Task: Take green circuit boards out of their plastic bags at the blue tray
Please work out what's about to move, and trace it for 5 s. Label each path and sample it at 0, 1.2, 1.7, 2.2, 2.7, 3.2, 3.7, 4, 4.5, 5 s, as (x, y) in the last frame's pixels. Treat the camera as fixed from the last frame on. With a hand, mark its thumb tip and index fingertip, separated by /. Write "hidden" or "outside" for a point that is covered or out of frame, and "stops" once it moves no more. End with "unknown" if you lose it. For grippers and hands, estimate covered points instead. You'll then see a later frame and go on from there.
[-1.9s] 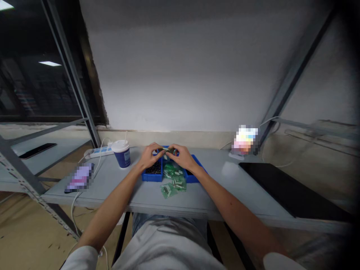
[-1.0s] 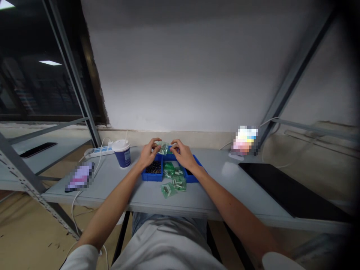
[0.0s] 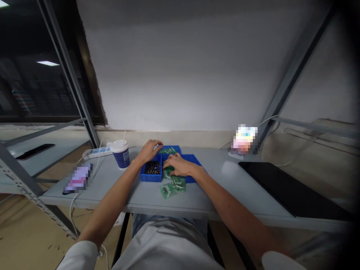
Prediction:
green circuit board in plastic bag: (168, 167) (169, 157) (164, 153) (165, 153) (166, 151) (165, 146) (169, 146) (176, 144) (170, 150) (170, 150)
left hand: (162, 146)/(163, 145) (167, 156)/(167, 153) (166, 157)/(165, 155) (166, 153)/(166, 152) (165, 152)/(164, 152) (160, 146)/(165, 145) (163, 147)/(161, 156) (160, 145)/(158, 153) (161, 148)/(159, 155) (163, 149)/(159, 157)
right hand: (170, 174)/(164, 172) (172, 152)/(168, 152) (167, 154)/(165, 155) (168, 153)/(166, 154) (167, 152)/(168, 154) (169, 147)/(173, 147) (172, 145)/(174, 147) (179, 142)/(179, 139) (172, 149)/(172, 151) (168, 177)/(170, 172)

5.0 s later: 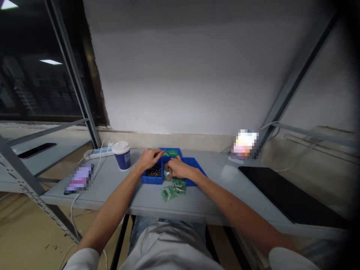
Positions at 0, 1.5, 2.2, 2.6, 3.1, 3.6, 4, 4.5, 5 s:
green circuit board in plastic bag: (168, 173) (170, 157) (167, 153) (168, 153) (169, 152) (170, 151) (176, 147) (168, 152) (169, 154)
left hand: (164, 152)/(160, 159) (167, 158)/(168, 158) (166, 152)/(162, 152) (164, 151)/(167, 149) (164, 151)/(162, 149) (163, 150)/(166, 148) (161, 151)/(164, 151) (155, 148)/(158, 148) (158, 150)/(161, 150)
right hand: (169, 180)/(170, 175) (169, 161)/(167, 155) (173, 154)/(169, 150) (174, 152)/(172, 153) (172, 153)/(173, 148) (176, 151)/(171, 148) (178, 147)/(180, 143) (167, 149)/(169, 149) (168, 176)/(172, 171)

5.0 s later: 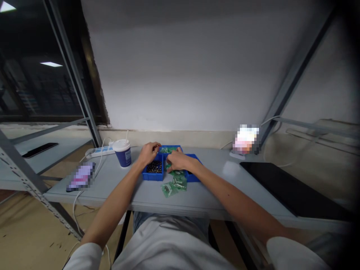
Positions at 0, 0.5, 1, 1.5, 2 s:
green circuit board in plastic bag: (170, 168) (170, 165) (171, 149) stops
left hand: (159, 147)/(162, 147) (161, 148)/(164, 148) (167, 155)/(168, 147) (164, 152)/(169, 149) (164, 148)/(166, 146)
right hand: (169, 173)/(173, 168) (168, 165)/(170, 164) (174, 148)/(175, 150) (172, 151)/(174, 148) (171, 149)/(177, 142)

